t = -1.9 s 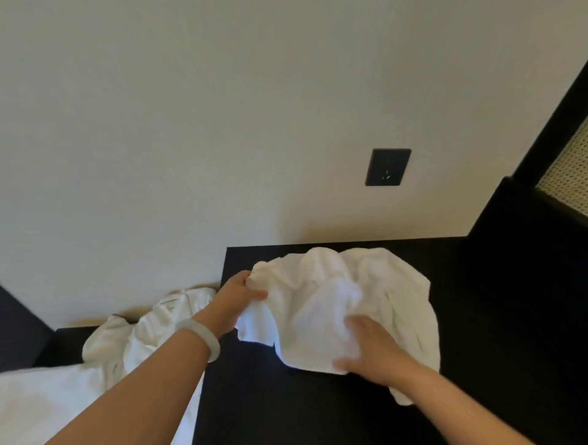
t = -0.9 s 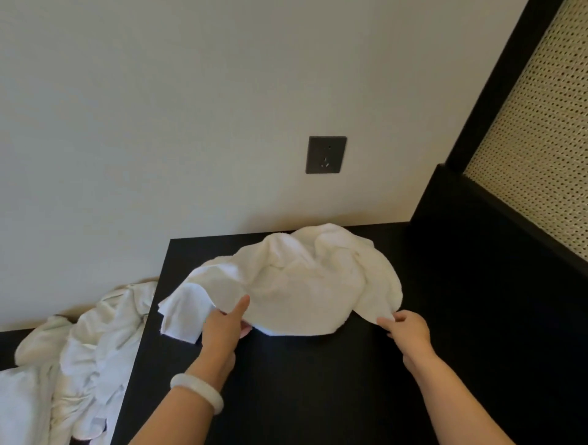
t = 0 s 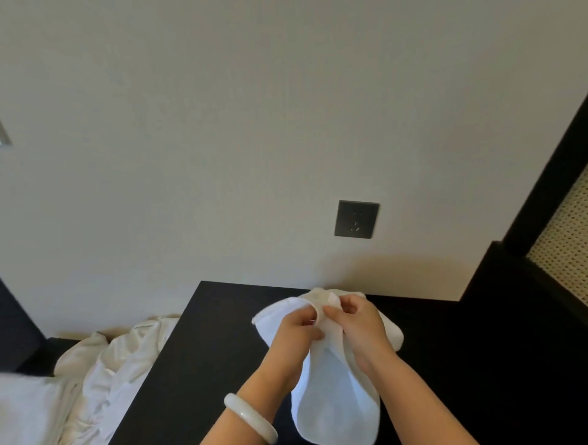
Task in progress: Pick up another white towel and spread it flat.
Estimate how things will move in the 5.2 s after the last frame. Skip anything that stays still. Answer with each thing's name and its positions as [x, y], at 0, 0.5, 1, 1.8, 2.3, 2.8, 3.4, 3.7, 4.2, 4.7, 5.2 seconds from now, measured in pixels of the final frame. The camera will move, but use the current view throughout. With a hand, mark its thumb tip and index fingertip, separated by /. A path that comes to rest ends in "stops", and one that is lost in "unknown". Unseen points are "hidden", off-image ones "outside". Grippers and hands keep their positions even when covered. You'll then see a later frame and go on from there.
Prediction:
white hand towel: [333, 372] [330, 374] [318, 326] [325, 348] [347, 284] [320, 283] [325, 279] [330, 221] [312, 359] [310, 394] [315, 396]
left hand: [320, 334]/[333, 326] [302, 293]/[313, 305] [280, 235]/[282, 236] [330, 274]/[347, 269] [225, 277]/[225, 280] [218, 174]/[224, 178] [226, 163]/[223, 162] [207, 116]/[205, 112] outside outside outside
right hand: [326, 306]/[328, 300] [309, 304]/[316, 302] [350, 257]/[349, 266] [344, 276]/[340, 255] [423, 214]/[419, 209] [443, 210]/[441, 217] [451, 192]/[456, 192] [488, 156]/[492, 150] outside outside outside

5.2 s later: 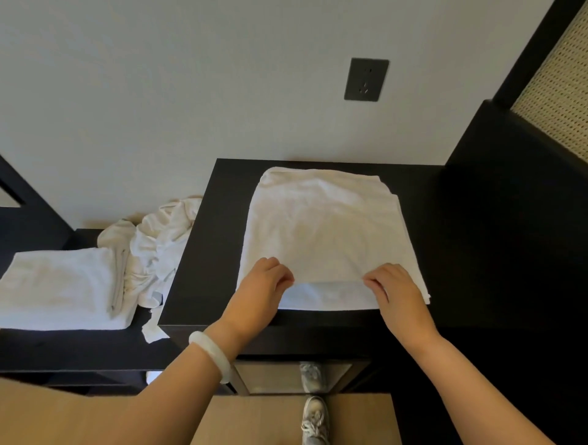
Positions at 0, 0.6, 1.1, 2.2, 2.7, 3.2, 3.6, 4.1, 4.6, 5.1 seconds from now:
white hand towel: [328, 235] [327, 245] [323, 248] [323, 248] [322, 246] [322, 233] [320, 234] [317, 240] [316, 243] [316, 250]
left hand: [287, 276]/[291, 279] [284, 314]/[289, 314] [296, 254]/[292, 230] [258, 183]/[255, 177] [270, 183]/[278, 181] [284, 156]/[276, 165] [268, 162]/[275, 156] [261, 177]/[264, 176] [262, 169]/[256, 170] [283, 185]/[274, 174]
right hand: [370, 281]/[364, 283] [358, 318]/[359, 323] [354, 252]/[357, 231] [372, 176]/[365, 169] [383, 187]/[388, 196] [389, 178]/[386, 186] [379, 172]/[373, 161] [377, 177]/[379, 175] [380, 174]/[379, 176] [380, 184]/[390, 177]

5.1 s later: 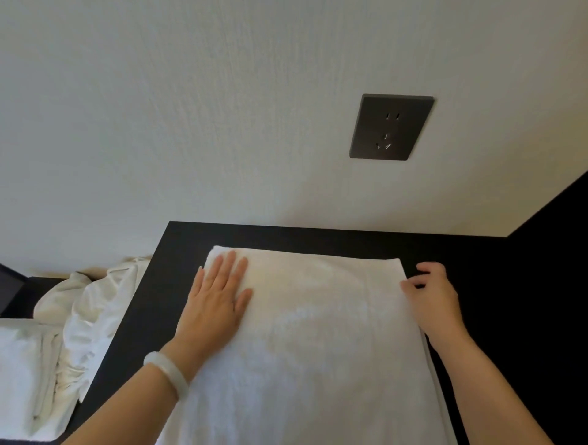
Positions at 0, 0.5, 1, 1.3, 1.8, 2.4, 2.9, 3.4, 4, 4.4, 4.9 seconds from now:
white hand towel: [308, 344] [305, 350] [307, 354] [309, 353] [318, 346] [329, 345] [329, 343] [330, 346] [333, 343] [330, 346] [337, 343]
left hand: [248, 288]/[241, 258] [227, 356]/[214, 315] [204, 351]/[186, 322] [179, 371]/[189, 375] [196, 371]/[186, 373] [200, 387]/[215, 393] [193, 375]/[188, 391] [195, 426]/[193, 432] [193, 439]/outside outside outside/[277, 387]
right hand: [404, 282]/[420, 266] [409, 360]/[418, 368] [426, 362]/[435, 374] [427, 390]/[438, 402] [443, 379]/[458, 395] [446, 382]/[445, 390] [451, 378]/[455, 392] [468, 442]/[477, 442] outside outside outside/[343, 402]

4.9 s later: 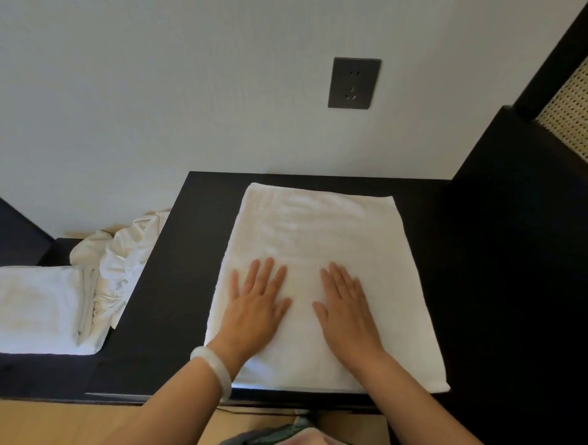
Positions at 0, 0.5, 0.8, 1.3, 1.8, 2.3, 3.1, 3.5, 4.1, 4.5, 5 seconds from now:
left hand: [289, 293]/[279, 262] [282, 260]/[274, 231] [275, 245]/[260, 222] [292, 218]/[289, 196] [295, 215]/[289, 197] [298, 206]/[298, 191] [271, 199]/[260, 184] [271, 211]/[265, 194] [264, 225]/[252, 210] [256, 245]/[248, 227] [284, 248]/[279, 225]
right hand: [317, 297]/[324, 264] [320, 261]/[333, 230] [341, 247]/[356, 227] [331, 216]/[342, 199] [337, 208]/[348, 191] [309, 216]/[312, 206] [352, 201]/[367, 186] [380, 207]/[395, 193] [380, 217]/[400, 205] [372, 244]/[390, 226] [335, 248]/[342, 225]

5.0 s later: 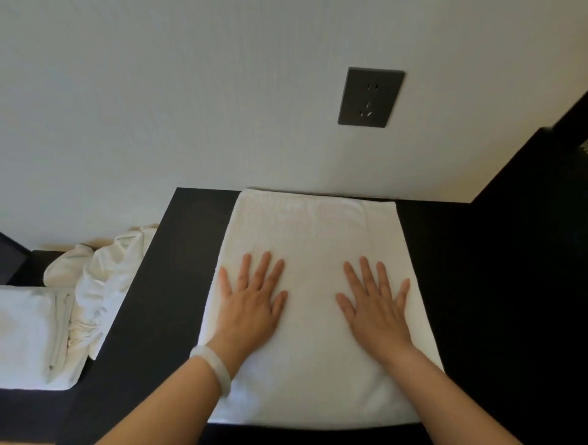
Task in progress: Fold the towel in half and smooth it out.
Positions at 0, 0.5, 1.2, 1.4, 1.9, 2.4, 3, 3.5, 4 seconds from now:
white hand towel: [319, 298] [317, 288] [315, 300] [315, 300] [312, 296] [313, 290] [315, 271] [314, 255] [315, 250]
left hand: [283, 290]/[278, 258] [252, 300]/[251, 270] [247, 373]/[251, 323] [240, 409]/[250, 342] [232, 355]/[232, 356] [225, 261]/[226, 286] [228, 235]/[225, 247] [233, 212]/[232, 221] [236, 200]/[236, 210]
right hand: [342, 292]/[351, 260] [368, 298]/[381, 267] [381, 354]/[388, 309] [382, 403]/[369, 346] [411, 365]/[400, 369] [391, 280]/[391, 283] [390, 252]/[396, 249] [392, 224]/[396, 220] [397, 224]/[406, 214]

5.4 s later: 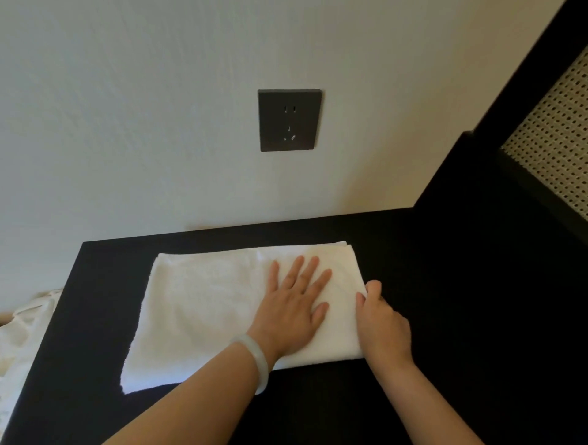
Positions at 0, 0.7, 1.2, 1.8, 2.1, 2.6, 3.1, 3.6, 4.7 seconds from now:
white hand towel: [250, 312] [246, 313] [246, 313] [246, 313] [246, 313] [245, 326] [247, 329] [247, 310] [246, 307]
left hand: [326, 300]/[329, 267] [317, 292]/[309, 257] [313, 291]/[306, 256] [244, 308]/[242, 282] [160, 320]/[140, 289] [155, 358]/[144, 363] [131, 367]/[122, 393] [158, 269]/[154, 268] [139, 266]/[143, 283]
right hand: [356, 292]/[367, 290] [318, 264]/[322, 237] [344, 285]/[353, 256] [290, 297]/[295, 261] [253, 289]/[257, 256] [162, 294]/[162, 260] [166, 290]/[163, 259] [216, 253]/[224, 253] [166, 281]/[164, 253]

